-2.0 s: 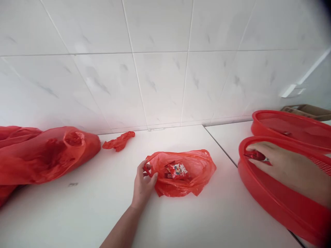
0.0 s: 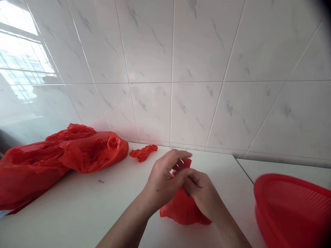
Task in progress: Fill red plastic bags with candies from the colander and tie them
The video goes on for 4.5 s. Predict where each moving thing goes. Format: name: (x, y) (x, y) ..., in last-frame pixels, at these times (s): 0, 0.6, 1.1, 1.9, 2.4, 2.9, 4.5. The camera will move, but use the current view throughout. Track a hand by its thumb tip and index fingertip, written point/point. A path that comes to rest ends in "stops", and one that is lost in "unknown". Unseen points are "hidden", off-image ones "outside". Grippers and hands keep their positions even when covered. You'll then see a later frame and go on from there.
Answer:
red plastic bag: (184, 205) (189, 202) (192, 203) (197, 209) (162, 196) (60, 207) (60, 207)
red plastic bag: (143, 152) (143, 152) (143, 152) (143, 152) (143, 152) (143, 152) (186, 169)
left hand: (184, 168)/(189, 158) (177, 171)/(177, 177) (179, 175)/(178, 182) (196, 212)/(192, 184) (154, 191)/(160, 191) (128, 179)/(130, 160) (177, 183)/(174, 186)
right hand: (181, 175)/(182, 184) (192, 173)/(182, 179) (193, 175)/(184, 168) (206, 171)/(205, 170) (205, 173)/(204, 171) (201, 173)/(199, 172) unknown

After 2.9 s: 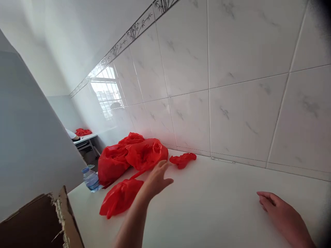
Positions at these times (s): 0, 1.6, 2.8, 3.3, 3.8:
red plastic bag: (183, 160) (236, 186) (239, 187) (232, 199) (247, 227)
left hand: (171, 182)/(172, 165) (224, 201)/(222, 203) (216, 188)/(216, 187) (197, 174)/(194, 171) (226, 216)/(231, 201)

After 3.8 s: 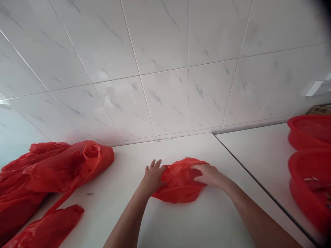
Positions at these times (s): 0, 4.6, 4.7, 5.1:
red plastic bag: (179, 181) hidden (178, 182) (172, 185)
red wrapped candies: hidden (273, 145) (246, 147) (179, 173)
right hand: (197, 178)/(190, 171) (290, 147)/(279, 146) (259, 151)/(248, 148) (192, 174)/(184, 174)

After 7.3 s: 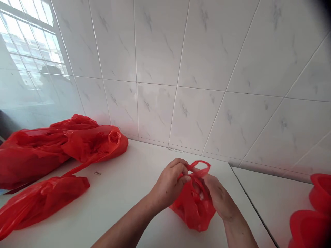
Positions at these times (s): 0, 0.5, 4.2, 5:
red plastic bag: (194, 203) (191, 206) (87, 186) (87, 186)
red plastic bag: hidden hidden (128, 117) (177, 170)
crumpled red plastic bag: hidden hidden (111, 110) (161, 159)
left hand: (185, 177)/(187, 181) (185, 176)/(185, 181) (107, 122)/(118, 115) (168, 184)/(174, 173)
right hand: (204, 171)/(198, 193) (194, 181)/(191, 184) (205, 181)/(203, 181) (185, 178)/(185, 166)

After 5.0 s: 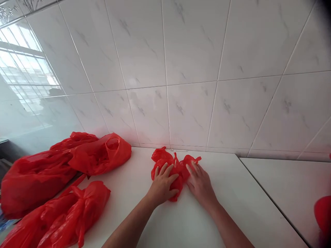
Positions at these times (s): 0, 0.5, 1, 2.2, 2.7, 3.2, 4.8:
red plastic bag: (181, 172) (192, 168) (192, 176) (197, 173) (212, 189) (184, 193) (195, 202)
crumpled red plastic bag: (162, 164) (146, 159) (147, 162) stops
left hand: (174, 190)/(179, 177) (155, 170)/(162, 160) (168, 178)/(172, 173) (165, 180)/(163, 182) (173, 184)/(173, 176) (166, 190)/(170, 185) (175, 193)/(169, 182)
right hand: (191, 180)/(189, 167) (209, 179)/(207, 181) unknown

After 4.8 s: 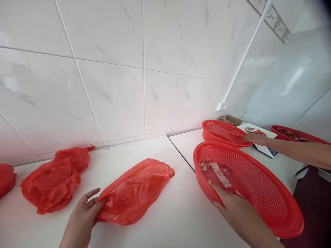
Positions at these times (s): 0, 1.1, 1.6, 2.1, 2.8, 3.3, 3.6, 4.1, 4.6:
red plastic bag: (134, 192) (132, 192) (133, 191) (139, 190) (133, 199) (134, 196) (134, 195) (133, 197) (136, 197)
red plastic colander: (246, 187) (227, 182) stops
handful of wrapped candies: (217, 172) hidden (207, 157) (204, 156) (129, 190) stops
red wrapped candies: hidden (207, 179) (207, 179) hidden hidden hidden hidden (151, 181) hidden
left hand: (109, 198)/(102, 189) (104, 199)/(100, 193) (109, 199)/(103, 192) (107, 197)/(103, 193) (104, 198)/(105, 201) (106, 198)/(107, 198) (106, 198)/(107, 197) (104, 199)/(106, 199) (126, 195)/(121, 173)

